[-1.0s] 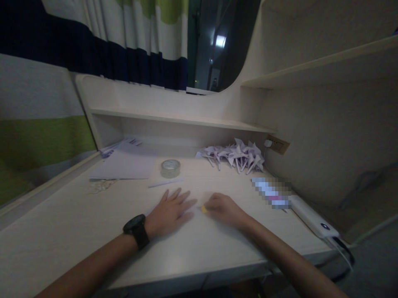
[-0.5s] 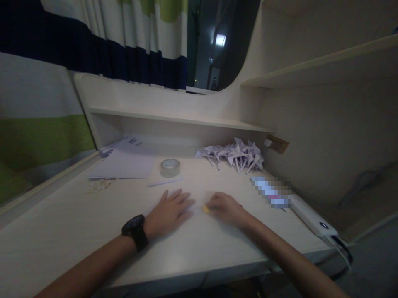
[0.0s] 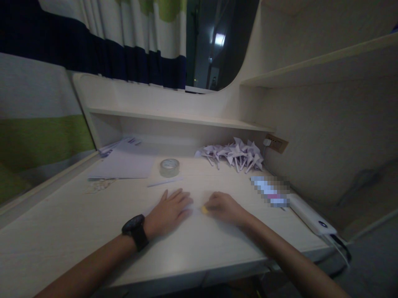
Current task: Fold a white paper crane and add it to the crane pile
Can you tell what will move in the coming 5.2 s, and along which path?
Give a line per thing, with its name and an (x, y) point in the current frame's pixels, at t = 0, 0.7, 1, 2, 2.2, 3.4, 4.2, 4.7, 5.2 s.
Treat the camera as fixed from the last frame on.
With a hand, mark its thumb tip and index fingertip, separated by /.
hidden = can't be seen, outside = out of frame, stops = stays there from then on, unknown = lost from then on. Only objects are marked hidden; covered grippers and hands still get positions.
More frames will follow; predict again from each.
left hand: (190, 211)/(194, 204) (192, 200)/(190, 201) (193, 200)/(191, 202) (187, 217)/(198, 204) (187, 214)/(198, 205) (185, 212)/(195, 203) unknown
right hand: (209, 212)/(204, 211) (205, 215)/(198, 206) (204, 220)/(198, 215) (205, 220)/(198, 216) (205, 220)/(199, 216) (204, 219)/(197, 215) (205, 211)/(199, 209) stops

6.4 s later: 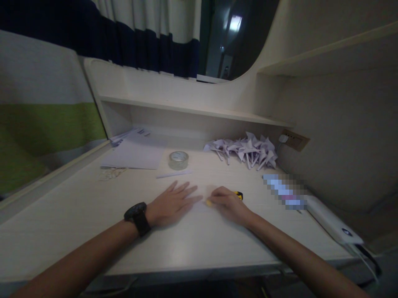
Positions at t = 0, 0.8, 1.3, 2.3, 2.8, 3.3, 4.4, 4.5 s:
white square paper sheet: (191, 205) (191, 205) (192, 205) (191, 202) (176, 202) (193, 201) (185, 202) (191, 204)
yellow utility knife: (217, 201) (221, 204) (231, 208) (237, 197) (244, 197) stops
left hand: (192, 205)/(202, 198) (192, 206)/(202, 198) (193, 205)/(202, 197) (196, 212)/(194, 199) (194, 182)/(189, 184) unknown
right hand: (212, 203)/(206, 202) (216, 206)/(211, 206) (228, 212)/(220, 210) (233, 199)/(228, 198) (204, 182)/(198, 184) (201, 191)/(203, 197) (207, 209)/(199, 196) (213, 210)/(205, 196)

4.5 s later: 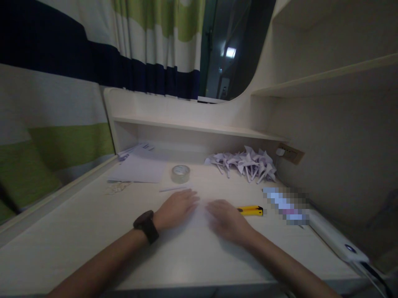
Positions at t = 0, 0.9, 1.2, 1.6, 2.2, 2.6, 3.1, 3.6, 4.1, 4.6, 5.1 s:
white square paper sheet: (192, 218) (198, 222) (198, 222) (198, 222) (196, 225) (193, 226) stops
yellow utility knife: (243, 211) (238, 215) (233, 217) (228, 217) (227, 223) (225, 226) (226, 228) (226, 230) (227, 230) (226, 228) (225, 225)
left hand: (196, 206)/(200, 200) (203, 216)/(202, 210) (203, 216)/(201, 212) (203, 215)/(200, 215) (203, 216)/(198, 214) (202, 218)/(198, 216) (199, 213)/(194, 214) (200, 215)/(196, 216) (201, 220)/(206, 217) (204, 233)/(214, 221) (204, 232)/(213, 220)
right hand: (214, 224)/(206, 210) (234, 218)/(229, 212) (229, 221)/(224, 216) (224, 220)/(219, 213) (222, 228)/(218, 221) (222, 229)/(217, 223) (223, 231)/(218, 227) (222, 235)/(218, 230) (223, 234)/(219, 228) (221, 230)/(216, 229) (218, 231)/(213, 229)

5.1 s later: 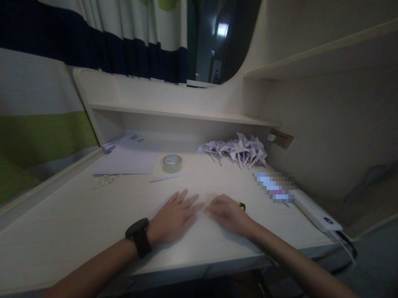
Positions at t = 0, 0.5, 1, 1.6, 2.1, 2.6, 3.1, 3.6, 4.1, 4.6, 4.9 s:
left hand: (197, 217)/(205, 206) (199, 217)/(206, 205) (193, 221)/(204, 208) (190, 219)/(201, 208) (189, 218)/(198, 205) stops
right hand: (210, 215)/(206, 214) (213, 216)/(204, 217) (216, 219)/(202, 217) (217, 221)/(203, 219) (216, 225)/(204, 221) (213, 220)/(204, 214) (209, 219)/(205, 216) (207, 216)/(204, 214) stops

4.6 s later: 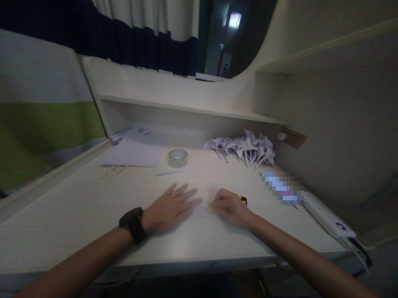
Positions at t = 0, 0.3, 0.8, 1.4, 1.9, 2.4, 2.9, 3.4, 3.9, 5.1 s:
white square paper sheet: (192, 208) (192, 208) (192, 207) (190, 206) (183, 201) (186, 186) (189, 194) (190, 189) (190, 189) (193, 183)
yellow utility knife: (220, 206) (219, 207) (225, 212) (242, 206) (243, 206) (239, 189) (241, 187) stops
left hand: (192, 212)/(202, 202) (192, 212)/(202, 202) (192, 212)/(202, 202) (188, 217)/(188, 189) (182, 197)/(187, 174) (189, 170)/(185, 174) (192, 176)/(188, 182) (190, 173)/(190, 180) (186, 172)/(181, 169) (184, 180)/(186, 179)
right hand: (212, 210)/(209, 210) (211, 211)/(209, 212) (219, 216)/(214, 216) (235, 206)/(231, 206) (233, 200)/(233, 202) (227, 181)/(227, 181) (204, 184)/(203, 181) (208, 181)/(207, 179) (210, 181)/(209, 185) (213, 181)/(209, 175)

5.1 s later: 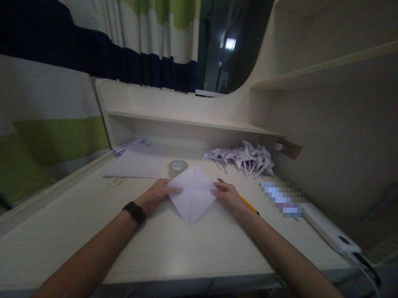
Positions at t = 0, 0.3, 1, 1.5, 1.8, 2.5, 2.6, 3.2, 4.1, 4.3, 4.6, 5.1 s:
white square paper sheet: (193, 194) (193, 195) (194, 195) (194, 202) (195, 205) (196, 209) (197, 211) (203, 226) (189, 227) (186, 226) (187, 226) (194, 225)
left hand: (184, 191)/(185, 190) (185, 190)/(185, 190) (184, 190)/(185, 191) (180, 187)/(183, 188) (179, 181)/(184, 192) (185, 198)/(186, 201) (186, 200)/(187, 202) (198, 211)/(191, 218) (191, 213)/(190, 215) (187, 212)/(186, 214) (189, 212)/(188, 215) (183, 209)/(181, 213)
right hand: (212, 192)/(209, 185) (210, 197)/(206, 193) (212, 196)/(208, 190) (219, 196)/(213, 193) (216, 191)/(213, 196) (212, 200)/(210, 198) (212, 201)/(210, 199) (208, 215)/(210, 218) (215, 216)/(216, 218) (220, 212)/(221, 216) (208, 206)/(207, 208) (209, 210)/(213, 214)

